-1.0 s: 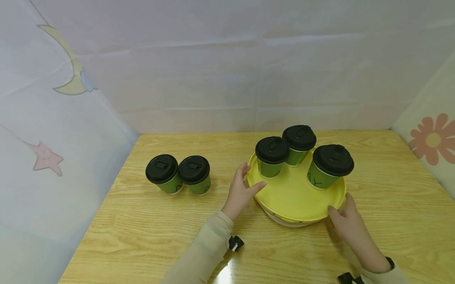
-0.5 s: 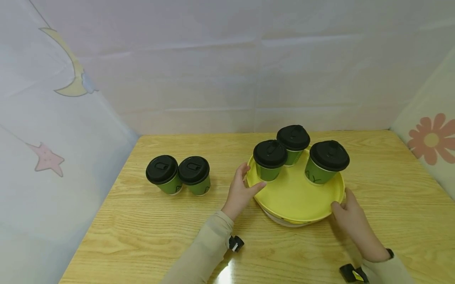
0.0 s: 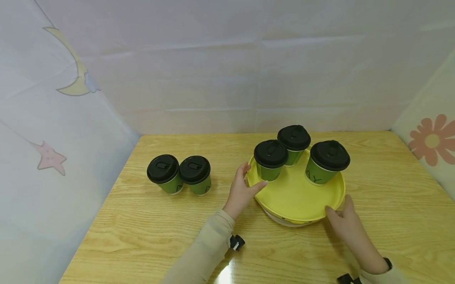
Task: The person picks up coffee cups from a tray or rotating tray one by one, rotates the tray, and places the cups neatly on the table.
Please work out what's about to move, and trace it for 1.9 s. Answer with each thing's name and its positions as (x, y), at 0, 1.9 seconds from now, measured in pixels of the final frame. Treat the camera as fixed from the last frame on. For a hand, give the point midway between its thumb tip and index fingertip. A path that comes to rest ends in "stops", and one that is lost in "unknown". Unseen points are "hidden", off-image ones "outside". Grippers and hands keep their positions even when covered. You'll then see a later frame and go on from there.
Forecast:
left hand: (261, 171) (272, 163)

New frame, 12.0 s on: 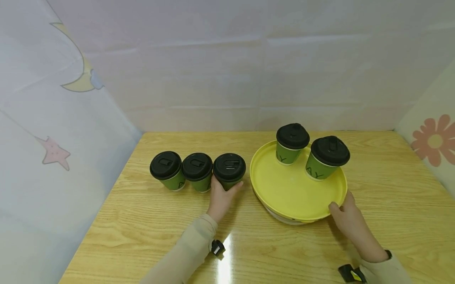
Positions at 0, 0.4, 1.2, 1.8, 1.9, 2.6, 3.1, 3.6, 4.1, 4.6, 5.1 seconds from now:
left hand: (235, 174) (235, 175) (231, 183) (229, 188) (229, 190) (235, 197) (242, 203) (249, 198) (256, 190) (260, 188) (262, 187)

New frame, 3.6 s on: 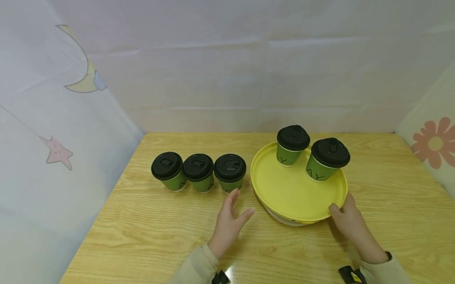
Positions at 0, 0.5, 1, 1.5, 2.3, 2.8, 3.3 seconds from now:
left hand: (250, 199) (256, 191) (261, 189) (263, 188) (264, 185) (266, 185) (268, 183)

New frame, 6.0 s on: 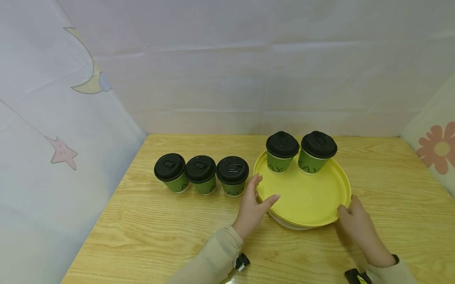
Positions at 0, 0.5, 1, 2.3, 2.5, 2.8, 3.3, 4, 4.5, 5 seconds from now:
green coffee cup with black lid: (281, 151) (279, 153) (278, 153) (275, 156) (275, 157) (274, 160) (274, 161) (273, 164) (273, 166) (273, 168)
green coffee cup with black lid: (316, 152) (313, 150) (312, 150) (307, 148) (306, 148) (302, 147) (301, 147) (298, 146) (294, 145) (292, 145)

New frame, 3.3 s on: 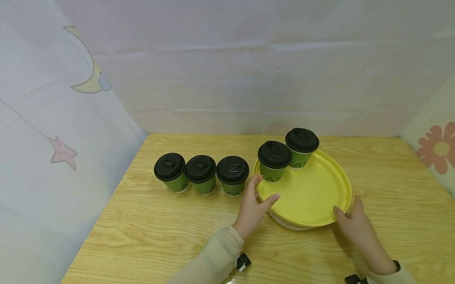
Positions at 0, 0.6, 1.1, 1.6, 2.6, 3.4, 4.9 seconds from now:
green coffee cup with black lid: (274, 161) (273, 164) (273, 166) (273, 168) (274, 171) hidden (279, 180)
green coffee cup with black lid: (301, 147) (298, 146) (294, 145) (292, 145) (289, 145) hidden (280, 148)

